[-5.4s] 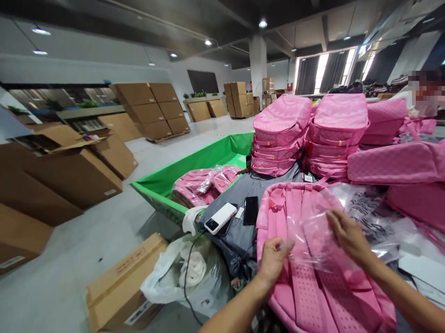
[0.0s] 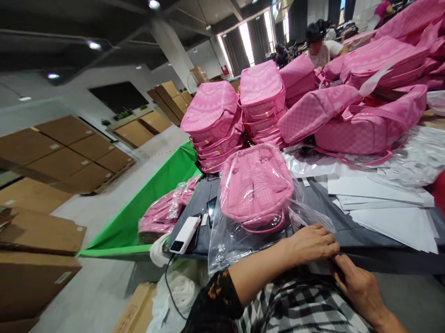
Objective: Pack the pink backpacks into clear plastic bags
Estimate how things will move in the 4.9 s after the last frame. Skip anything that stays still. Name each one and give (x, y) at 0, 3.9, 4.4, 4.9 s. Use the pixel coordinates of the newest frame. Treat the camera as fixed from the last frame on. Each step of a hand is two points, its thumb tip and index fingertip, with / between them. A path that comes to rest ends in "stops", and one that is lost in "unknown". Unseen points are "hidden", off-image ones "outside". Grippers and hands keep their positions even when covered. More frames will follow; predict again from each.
clear plastic bag: (259, 205) (260, 210) (270, 211) (265, 205)
left hand: (332, 252)/(331, 250) (214, 266)/(216, 262) (207, 275)/(205, 259) (205, 271)/(216, 266)

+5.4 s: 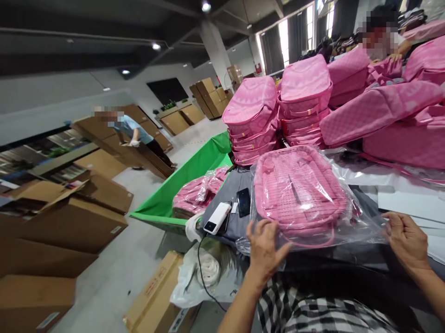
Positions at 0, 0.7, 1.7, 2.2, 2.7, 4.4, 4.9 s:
clear plastic bag: (305, 201) (311, 197) (299, 197) (295, 196) (305, 199) (300, 198) (292, 198)
left hand: (285, 238)/(274, 225) (296, 232)/(293, 235) (296, 221)/(288, 231) (298, 222)/(286, 229) (295, 221)/(289, 230) (279, 219)/(275, 223) (280, 222)/(273, 224)

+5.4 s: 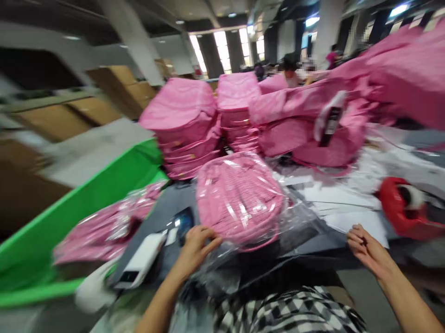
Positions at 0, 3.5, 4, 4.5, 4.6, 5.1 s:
clear plastic bag: (245, 205) (102, 229) stops
pink backpack: (299, 104) hidden (264, 214) (255, 218) (255, 212) (250, 209)
left hand: (227, 235)/(220, 242) (256, 212)/(263, 193) (233, 238)/(213, 224) (198, 179)/(191, 182) (197, 179)/(190, 181) (176, 178)/(181, 189)

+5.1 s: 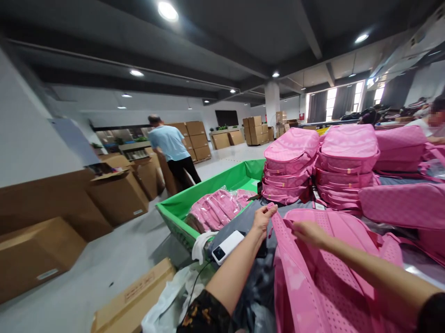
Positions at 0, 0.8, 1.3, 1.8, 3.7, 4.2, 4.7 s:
pink backpack: (334, 277) (342, 280) (343, 293) (335, 281) (340, 284) (341, 277) (344, 301)
left hand: (280, 205)/(275, 214) (353, 224)/(360, 214) (360, 249)/(359, 253) unknown
right hand: (293, 235)/(291, 238) (373, 218)/(382, 227) (397, 218)/(400, 220) (337, 218)/(341, 215) (354, 218)/(363, 224) (325, 215)/(324, 220) unknown

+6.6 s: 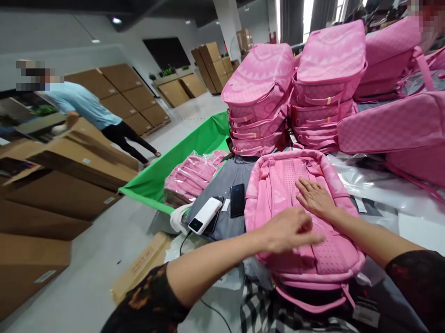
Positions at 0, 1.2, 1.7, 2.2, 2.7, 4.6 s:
pink backpack: (302, 217) (311, 253) (304, 228) stops
clear plastic bag: hidden (369, 184) (369, 184) (373, 185) (387, 187) (421, 325)
left hand: (318, 225)/(309, 223) (316, 264)/(311, 227) (320, 222)/(313, 197) (320, 222)/(312, 197) (323, 224)/(313, 196) (305, 263)/(316, 256)
right hand: (298, 194)/(295, 182) (309, 246)/(301, 242) (340, 174)/(338, 175) unknown

